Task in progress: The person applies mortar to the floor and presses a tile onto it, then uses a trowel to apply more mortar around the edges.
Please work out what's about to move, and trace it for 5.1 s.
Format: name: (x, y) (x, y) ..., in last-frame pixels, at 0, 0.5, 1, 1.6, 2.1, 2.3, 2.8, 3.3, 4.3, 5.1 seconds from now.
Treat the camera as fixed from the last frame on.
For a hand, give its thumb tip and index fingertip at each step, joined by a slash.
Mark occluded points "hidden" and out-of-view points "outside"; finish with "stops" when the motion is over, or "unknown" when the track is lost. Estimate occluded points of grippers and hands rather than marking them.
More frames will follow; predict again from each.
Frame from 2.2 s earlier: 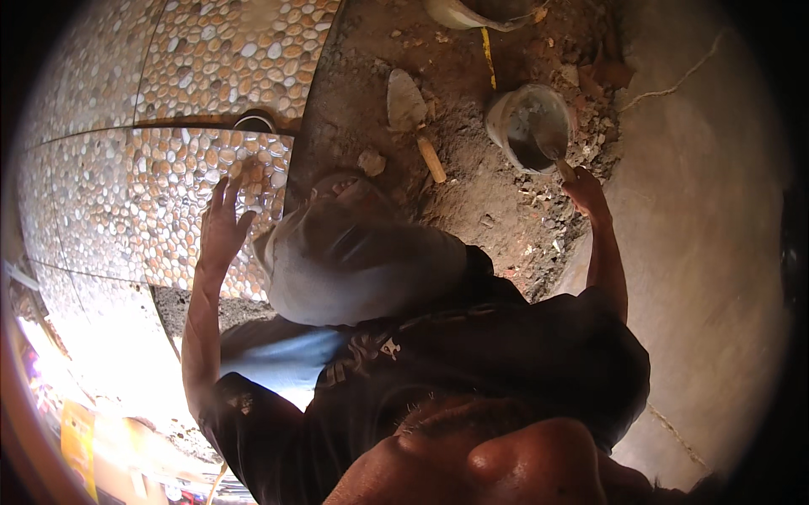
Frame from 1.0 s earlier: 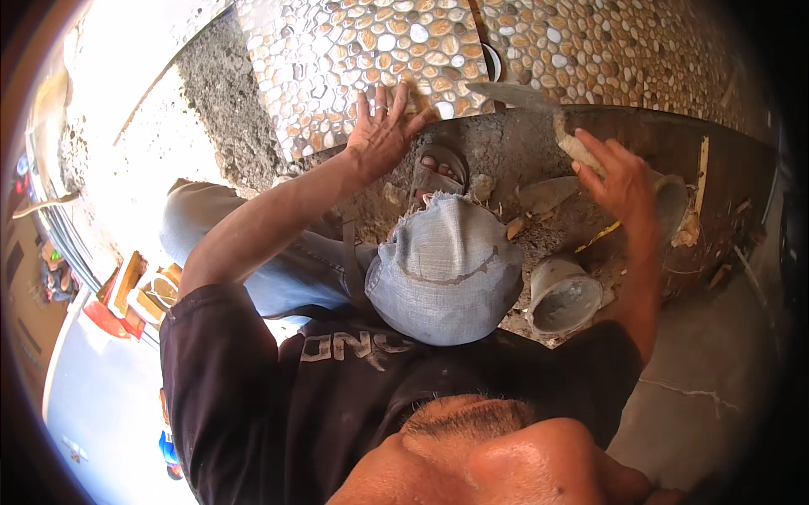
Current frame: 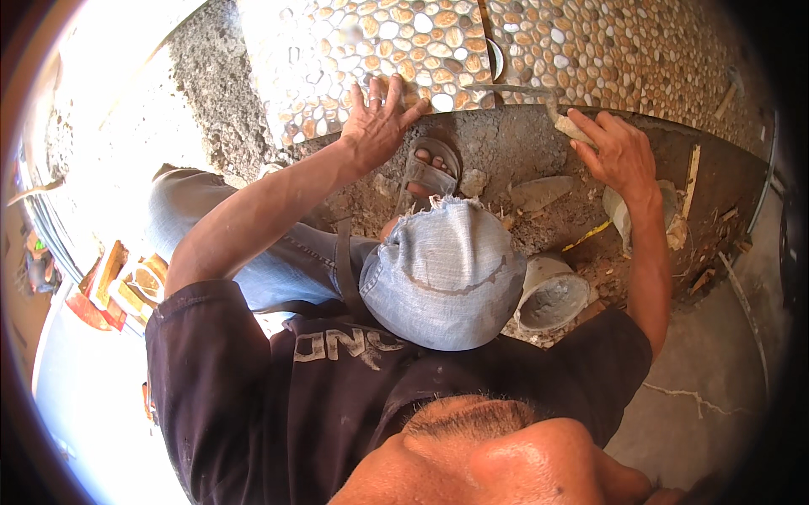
mortar-coated trowel with wooden handle: (541, 98) (563, 95) (554, 100) (556, 56) (539, 42) (535, 41) (535, 38) (539, 40) (524, 39) (536, 48)
right hand: (582, 145)/(576, 114) (604, 147)/(599, 115) (598, 146)/(592, 115) (591, 112)/(591, 81) (587, 86)/(579, 57) (585, 84)/(576, 55) (584, 82)/(574, 52) (587, 86)/(580, 57) (575, 81)/(565, 52) (583, 98)/(578, 69)

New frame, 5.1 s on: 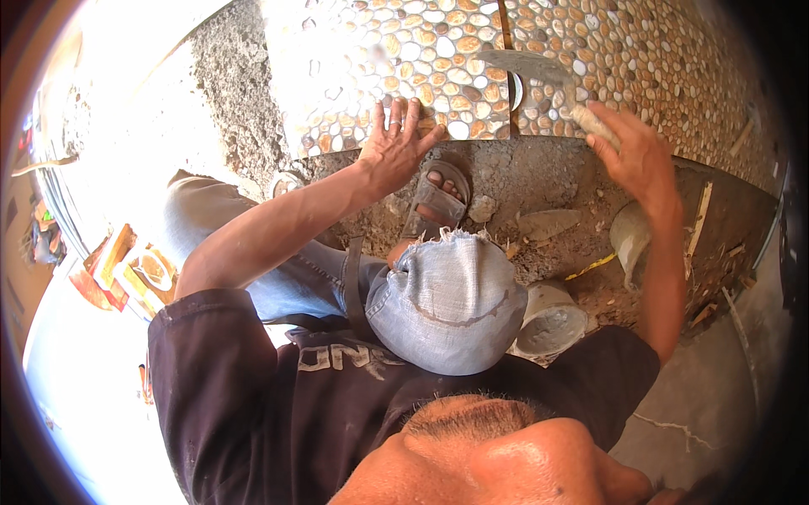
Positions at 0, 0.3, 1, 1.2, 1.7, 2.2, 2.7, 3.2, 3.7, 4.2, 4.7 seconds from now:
mortar-coated trowel with wooden handle: (557, 83) (533, 141) (498, 142) (496, 139) (497, 146) (513, 148) (505, 149) (511, 127) (520, 122) (518, 122) (524, 134)
left hand: (413, 154)/(441, 126) (414, 156)/(440, 127) (415, 163)/(441, 133) (421, 165)/(441, 132) (415, 166)/(440, 134) (415, 174)/(437, 137) (416, 172)/(438, 137) (416, 173)/(439, 138) (417, 167)/(442, 138) (423, 167)/(443, 137) (426, 169)/(440, 137)
right hand: (599, 138)/(597, 108) (562, 205)/(563, 177) (509, 206)/(522, 177) (509, 202)/(521, 172) (512, 210)/(523, 178) (523, 214)/(537, 180) (520, 210)/(531, 175) (528, 183)/(538, 155) (545, 171)/(546, 148) (547, 172)/(547, 149) (556, 191)/(558, 159)

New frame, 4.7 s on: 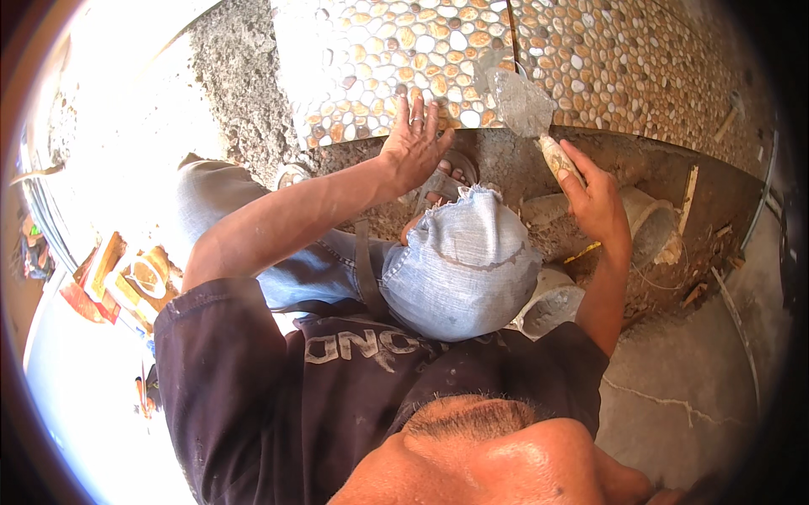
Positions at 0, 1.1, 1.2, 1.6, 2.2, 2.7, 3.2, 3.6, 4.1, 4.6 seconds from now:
mortar-coated trowel with wooden handle: (533, 121) (544, 116) (552, 119) (553, 123) (541, 107) (532, 101) (553, 102) (547, 97) (559, 105) (556, 108)
right hand: (565, 172)/(564, 144) (589, 169)/(578, 136) (595, 171)/(584, 139) (600, 175)/(587, 145) (593, 159)/(581, 127) (582, 145)/(574, 115) (596, 145)/(588, 118) (591, 138)/(583, 112) (598, 138)/(589, 121) (597, 147)/(586, 130)

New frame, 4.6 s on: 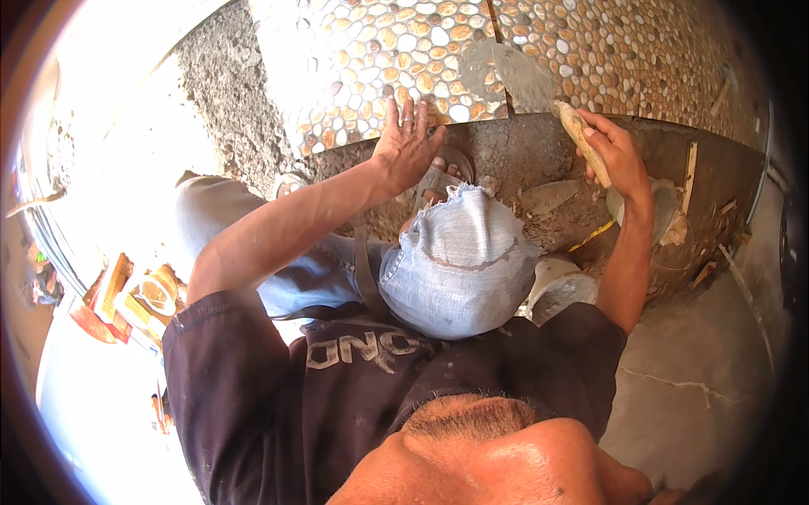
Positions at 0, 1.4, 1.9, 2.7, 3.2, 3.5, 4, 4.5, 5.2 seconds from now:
mortar-coated trowel with wooden handle: (545, 95) (581, 143) (560, 153) (549, 142) (557, 152) (565, 154) (585, 204) (551, 317) (562, 295)
left hand: (425, 160)/(442, 124) (428, 178)/(442, 138) (430, 182)/(443, 140) (428, 180)/(443, 140) (429, 179)/(444, 139) (430, 180)/(443, 139) (424, 178)/(440, 138) (432, 176)/(456, 137) (377, 219)/(413, 170)
right hand: (590, 130)/(578, 114) (571, 215)/(573, 190) (550, 216)/(549, 193) (540, 203)/(538, 183) (554, 214)/(552, 195) (562, 216)/(559, 196) (554, 262)/(559, 250) (542, 330)/(546, 334) (476, 133)/(507, 113)

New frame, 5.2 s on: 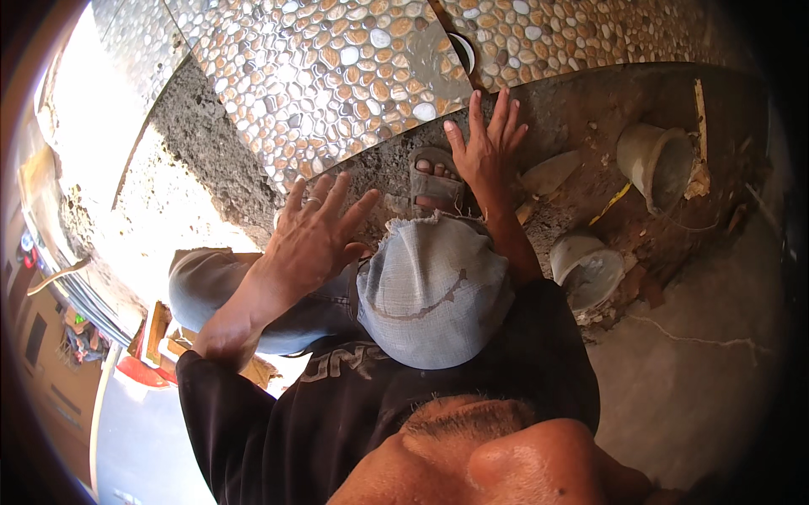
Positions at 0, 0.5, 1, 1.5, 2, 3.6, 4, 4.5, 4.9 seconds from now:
left hand: (356, 242)/(377, 187) (360, 242)/(377, 182) (362, 248)/(381, 187) (362, 248)/(382, 188) (363, 250)/(383, 188) (364, 245)/(385, 186) (371, 248)/(386, 186) (373, 246)/(388, 185) unknown
right hand: (450, 126)/(478, 96) (455, 117)/(478, 89) (459, 117)/(475, 89) (450, 123)/(460, 94) (438, 125)/(450, 95) (509, 214)/(512, 204) (464, 54)/(459, 25) (427, 54)/(447, 25) (426, 55)/(444, 25)

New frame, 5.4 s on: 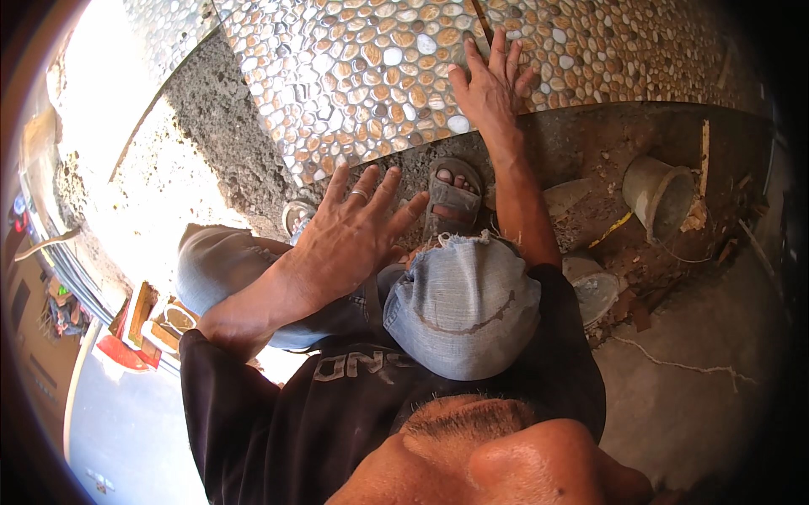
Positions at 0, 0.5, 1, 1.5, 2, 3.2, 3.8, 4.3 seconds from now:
right hand: (455, 70)/(472, 41) (447, 92)/(449, 73) (529, 229)/(546, 198) (637, 216)/(655, 225) (518, 118)/(573, 98) (537, 30)/(574, 15) (477, 38)/(505, 1) (479, 38)/outside

